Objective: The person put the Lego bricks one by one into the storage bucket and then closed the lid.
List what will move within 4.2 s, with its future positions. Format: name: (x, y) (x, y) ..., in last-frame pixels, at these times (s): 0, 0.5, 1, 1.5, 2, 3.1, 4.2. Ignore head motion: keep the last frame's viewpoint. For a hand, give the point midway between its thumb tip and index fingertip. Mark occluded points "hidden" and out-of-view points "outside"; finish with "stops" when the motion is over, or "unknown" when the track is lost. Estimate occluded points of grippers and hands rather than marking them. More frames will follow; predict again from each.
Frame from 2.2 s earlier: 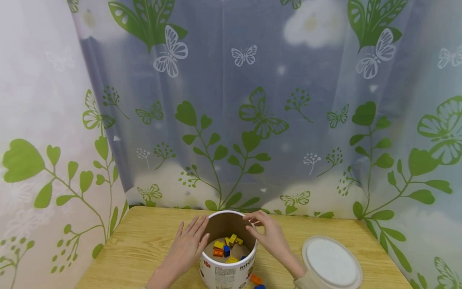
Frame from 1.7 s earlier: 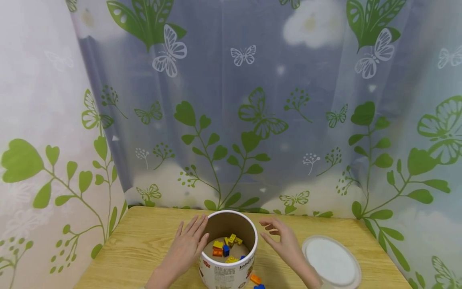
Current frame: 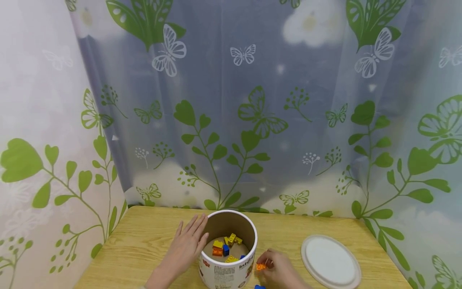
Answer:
orange Lego brick: (261, 266) (270, 244) (273, 234) (270, 225) (250, 217) (230, 248) (230, 248)
right hand: (258, 262) (266, 241) (269, 231) (265, 222) (247, 216) (242, 217) (263, 243)

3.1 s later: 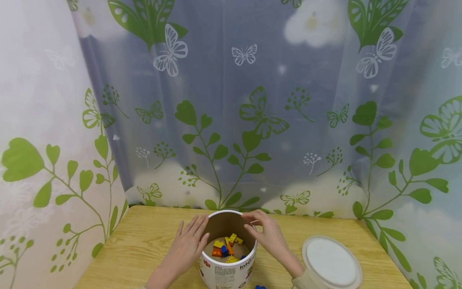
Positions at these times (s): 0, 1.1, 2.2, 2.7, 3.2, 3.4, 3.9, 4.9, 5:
blue Lego brick: (261, 287) (261, 287) (262, 284) (271, 261) (277, 238) (278, 233) (274, 226) (244, 224) (243, 225)
right hand: (243, 218) (264, 244) (255, 279) (264, 256) (270, 234) (271, 228) (266, 222) (239, 220) (239, 221)

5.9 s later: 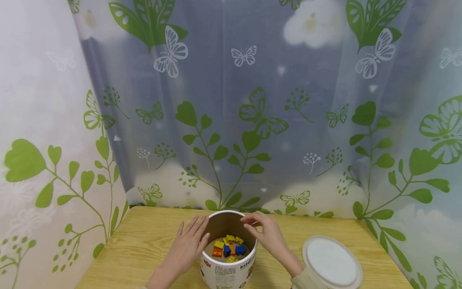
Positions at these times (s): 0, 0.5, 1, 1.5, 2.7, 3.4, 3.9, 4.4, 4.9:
round white bucket lid: (332, 262) (332, 262) (332, 262) (332, 262) hidden (315, 265) (310, 264) (315, 245) (319, 229)
right hand: (242, 219) (257, 218) (281, 215) (315, 215) unknown

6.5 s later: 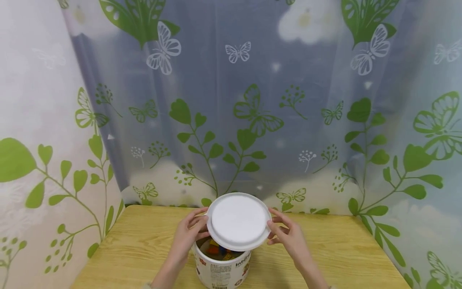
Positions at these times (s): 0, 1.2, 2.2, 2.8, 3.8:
round white bucket lid: (239, 221) (229, 210) (225, 222) (224, 231) (223, 234)
left hand: (210, 208) (198, 206) (199, 210) (197, 219) (197, 221)
right hand: (266, 211) (259, 212) (253, 213) (250, 223) (249, 224)

